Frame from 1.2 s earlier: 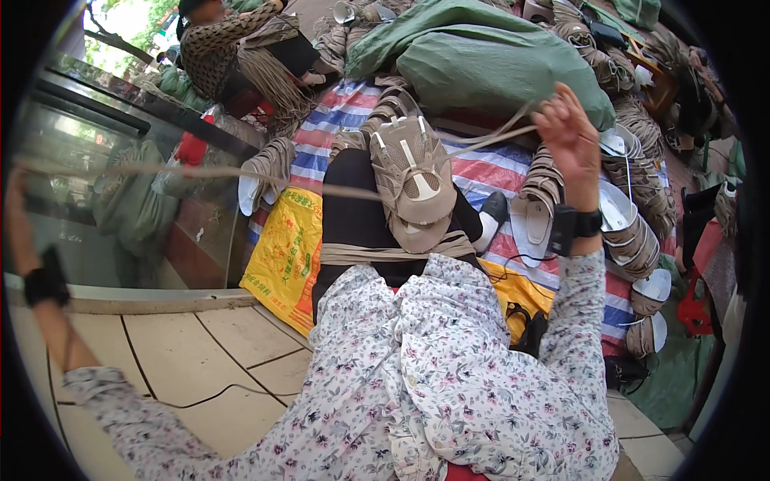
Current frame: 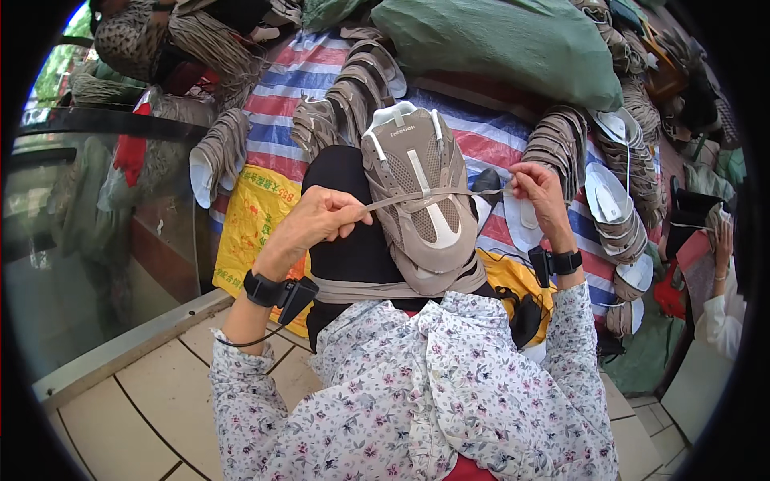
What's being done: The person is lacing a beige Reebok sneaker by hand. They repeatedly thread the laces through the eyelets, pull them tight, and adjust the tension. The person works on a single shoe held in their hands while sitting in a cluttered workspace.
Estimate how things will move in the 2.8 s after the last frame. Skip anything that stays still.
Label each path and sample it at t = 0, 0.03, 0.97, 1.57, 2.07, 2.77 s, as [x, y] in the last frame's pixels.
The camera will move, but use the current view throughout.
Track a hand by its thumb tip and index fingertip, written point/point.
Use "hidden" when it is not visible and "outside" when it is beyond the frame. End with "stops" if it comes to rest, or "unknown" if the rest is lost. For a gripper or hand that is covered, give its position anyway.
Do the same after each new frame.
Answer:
beige Reebok sneaker upper: [421, 198] [422, 197] [409, 206] [421, 198] [395, 189] [416, 197]
flat beige shoelace: [428, 195] [429, 194] [390, 196] [426, 199] [390, 225] [408, 216]
left hand: [365, 208]/[367, 222] [364, 211]/[365, 225] [283, 277]/[289, 279] [289, 284]/[293, 288] [389, 255]/[394, 214] [392, 218]/[393, 219]
right hand: [518, 174]/[511, 172] [516, 170]/[509, 168] [434, 174]/[440, 170] [552, 141]/[553, 144] [403, 245]/[399, 231] [427, 211]/[429, 206]

